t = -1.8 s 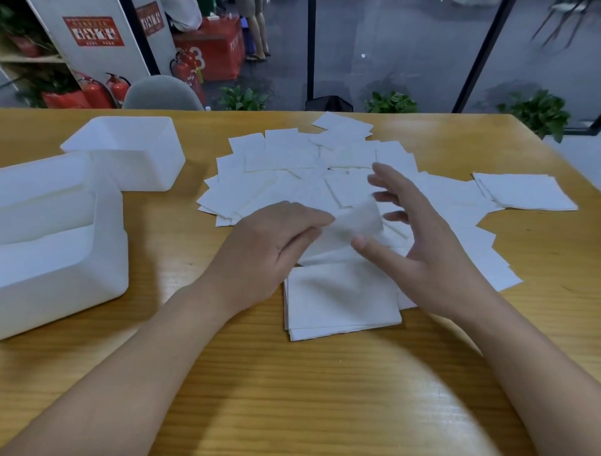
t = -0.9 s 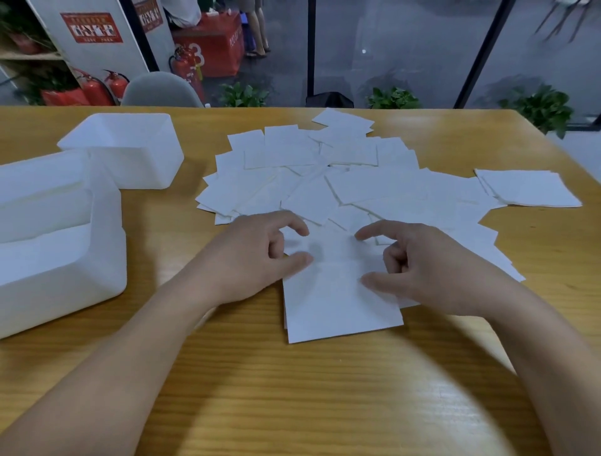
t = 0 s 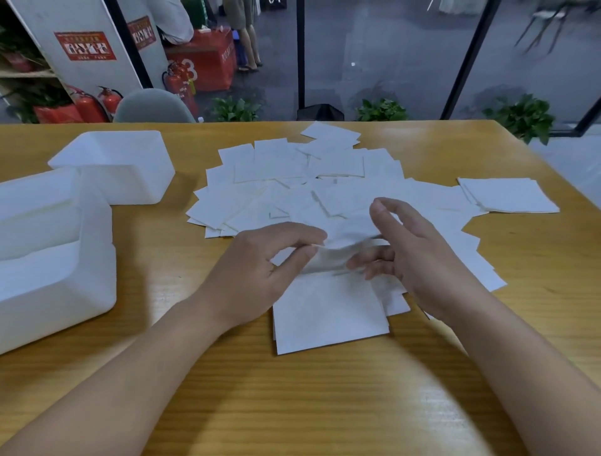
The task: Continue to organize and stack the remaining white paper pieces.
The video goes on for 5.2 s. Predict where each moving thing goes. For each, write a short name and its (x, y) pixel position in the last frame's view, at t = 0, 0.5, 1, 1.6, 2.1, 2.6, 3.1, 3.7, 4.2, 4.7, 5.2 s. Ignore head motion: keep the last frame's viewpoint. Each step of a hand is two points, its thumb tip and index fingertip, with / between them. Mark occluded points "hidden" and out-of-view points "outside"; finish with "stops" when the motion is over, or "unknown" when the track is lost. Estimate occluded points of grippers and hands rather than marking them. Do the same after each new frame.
white paper sheet: (333, 252) (329, 272) (328, 309) (326, 315) (326, 315) (326, 315) hidden hidden hidden hidden hidden
white paper sheet: hidden hidden hidden (317, 250) (324, 241) (323, 279) (329, 304) stops
white paper sheet: hidden hidden hidden hidden hidden hidden hidden (318, 252) (316, 249) (315, 246) (307, 243)
left hand: (308, 247)/(319, 241) (301, 253)/(304, 217) (302, 275)/(311, 229) (315, 243)/(311, 225) (301, 211)/(296, 216) (285, 238)/(285, 233) (300, 274)/(300, 260) (304, 230)/(299, 230) (319, 220)/(304, 202) (321, 222)/(307, 205) (284, 230)/(293, 212)
right hand: (375, 202)/(370, 199) (352, 258)/(347, 239) (348, 292)/(346, 267) (344, 271)/(354, 269) (347, 248)/(346, 234) (360, 249)/(352, 224) (358, 280)/(351, 248) (347, 271)/(349, 263) (348, 271)/(347, 263) (347, 271)/(346, 263) (358, 223)/(360, 201)

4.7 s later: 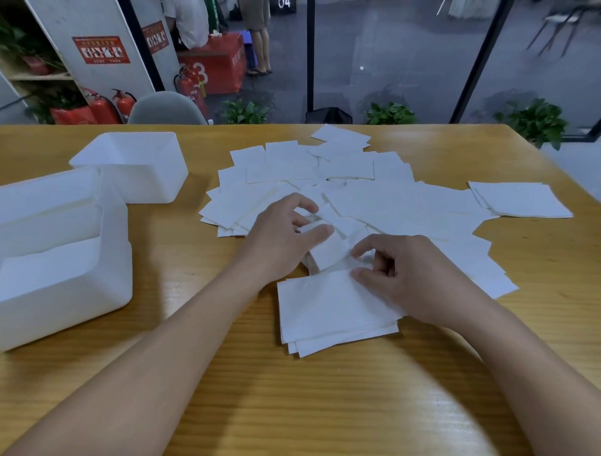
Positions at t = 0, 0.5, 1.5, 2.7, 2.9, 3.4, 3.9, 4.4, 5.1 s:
white paper sheet: (331, 245) (326, 241) (331, 310) (331, 310) (331, 310) (331, 310) hidden hidden hidden
white paper sheet: hidden hidden (330, 250) (344, 244) (339, 248) (333, 282) (328, 303) stops
white paper sheet: hidden hidden hidden hidden hidden hidden hidden (321, 246) (286, 245)
left hand: (333, 223)/(318, 207) (297, 230)/(306, 213) (328, 241)/(317, 229) (351, 250)/(335, 179) (341, 259)/(344, 222) (300, 258)/(309, 219) (304, 252)/(300, 244) (306, 230)/(317, 223) (259, 226)/(266, 204)
right hand: (358, 272)/(357, 264) (371, 224)/(372, 203) (355, 260)/(359, 255) (347, 252)/(352, 223) (357, 245)/(359, 248) (366, 264)/(366, 221) (358, 247)/(362, 239) (346, 236)/(343, 239) (349, 258)/(340, 248)

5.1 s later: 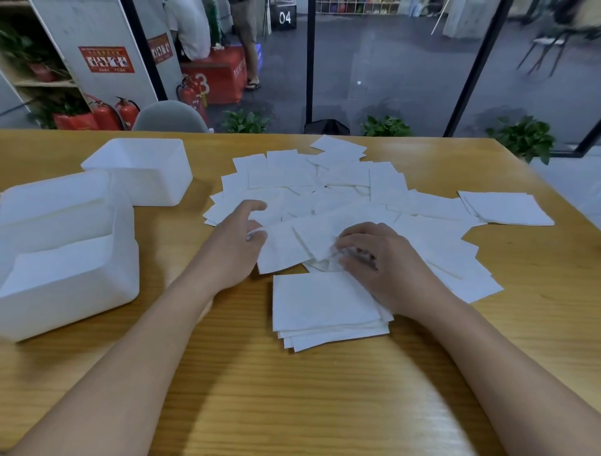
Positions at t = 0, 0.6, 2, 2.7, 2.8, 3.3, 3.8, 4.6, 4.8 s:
stack of white paper sheets: (330, 309) (330, 309) (334, 314) (309, 333) (309, 332) (303, 340) (290, 353) (297, 353) (297, 355)
white paper sheet: (286, 246) (309, 254) hidden hidden hidden hidden hidden hidden hidden
left hand: (261, 227)/(268, 207) (274, 233)/(298, 233) (316, 316)/(303, 256) (297, 338)/(249, 258) (296, 337)/(247, 256) (283, 350)/(242, 261) (273, 361)/(237, 273) (277, 354)/(235, 269) (276, 349)/(236, 269)
right hand: (345, 258)/(337, 250) (346, 249)/(361, 200) (360, 313)/(382, 249) (336, 336)/(348, 278) (335, 338)/(343, 275) (322, 342)/(339, 285) (336, 306)/(322, 293) (358, 285)/(331, 276) (389, 282)/(330, 270)

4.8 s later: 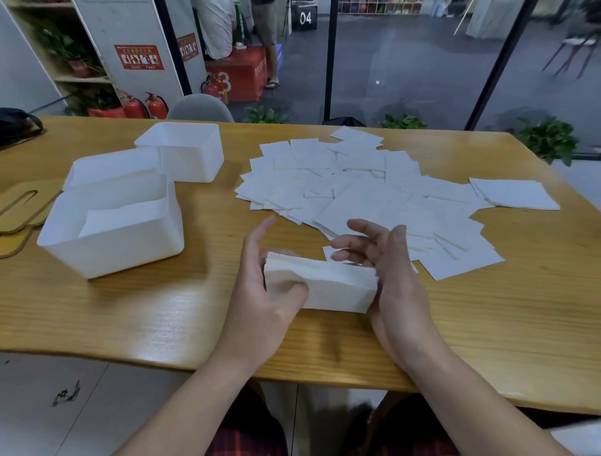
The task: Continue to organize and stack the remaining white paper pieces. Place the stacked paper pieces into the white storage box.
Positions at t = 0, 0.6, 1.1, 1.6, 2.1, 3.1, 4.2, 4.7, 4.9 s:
stack of white paper sheets: (321, 283) (315, 280) (296, 273) (176, 218) (126, 205) (115, 214) stops
white paper sheet: hidden hidden hidden hidden hidden (290, 218) (312, 281) (318, 274) (314, 269)
left hand: (302, 287)/(272, 219) (296, 278)/(282, 227) (256, 265)/(238, 235) (120, 230)/(130, 214) (81, 209)/(86, 205) (277, 219)/(278, 210) (292, 260)/(290, 251) (308, 263)/(316, 252) (309, 259)/(311, 244)
right hand: (398, 224)/(349, 223) (332, 294)/(346, 240) (336, 284)/(353, 255) (206, 216)/(197, 205) (128, 196)/(126, 190) (300, 224)/(304, 213) (334, 257)/(328, 233) (341, 239)/(345, 231) (343, 226)/(347, 230)

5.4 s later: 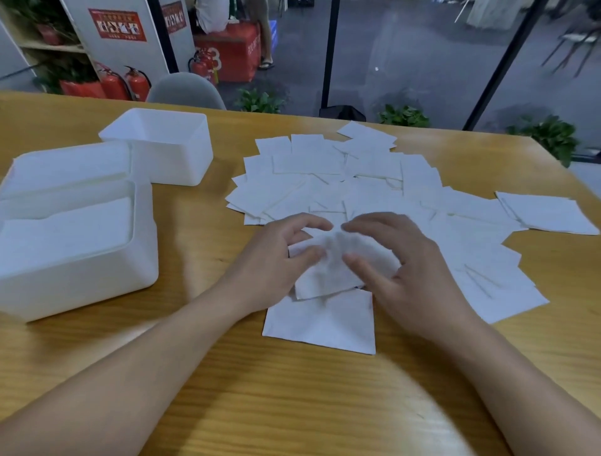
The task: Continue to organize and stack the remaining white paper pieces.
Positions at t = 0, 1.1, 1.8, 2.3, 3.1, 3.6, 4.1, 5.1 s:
white paper sheet: (336, 264) (325, 317) (324, 312) (327, 315) (327, 315) hidden hidden hidden
white paper sheet: hidden hidden (375, 238) (369, 243) (333, 272) (329, 307) (323, 314) (323, 314)
white paper sheet: hidden hidden hidden hidden hidden hidden (330, 238) (319, 272)
left hand: (323, 248)/(332, 230) (307, 285)/(316, 257) (301, 281)/(298, 267) (303, 277)/(308, 268) (308, 246)/(317, 226) (296, 268)/(310, 255) (305, 268)/(296, 269) (300, 243)/(306, 214)
right hand: (351, 250)/(348, 228) (357, 299)/(351, 273) (363, 260)/(368, 251) (359, 245)/(358, 250) (350, 252)/(345, 226) (352, 280)/(351, 262) (319, 244)/(329, 238) (337, 248)/(335, 208)

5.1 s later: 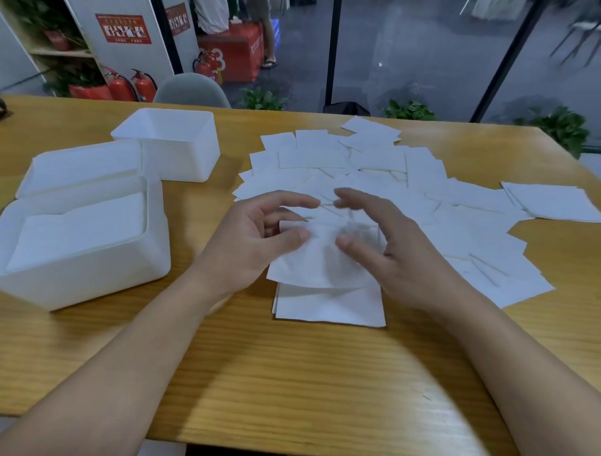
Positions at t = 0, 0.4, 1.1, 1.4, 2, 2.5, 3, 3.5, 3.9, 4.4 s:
white paper sheet: (325, 255) (331, 285) (333, 298) (333, 298) (333, 298) hidden hidden hidden hidden hidden
white paper sheet: hidden (382, 207) (372, 210) (365, 228) (334, 260) (331, 285) (335, 301) stops
white paper sheet: hidden hidden hidden hidden hidden hidden hidden (389, 249) (339, 255) (325, 262)
left hand: (306, 232)/(312, 204) (306, 245)/(314, 234) (315, 259)/(315, 257) (312, 252)/(317, 244) (313, 238)/(322, 217) (300, 240)/(310, 237) (308, 253)/(306, 243) (321, 270)/(320, 263) (323, 233)/(335, 222) (298, 228)/(315, 219)
right hand: (342, 237)/(339, 198) (358, 255)/(355, 240) (363, 227)/(367, 219) (370, 218)/(368, 223) (349, 241)/(343, 213) (362, 255)/(362, 247) (360, 258)/(369, 249) (377, 245)/(376, 253) (329, 267)/(329, 267) (351, 242)/(341, 228)

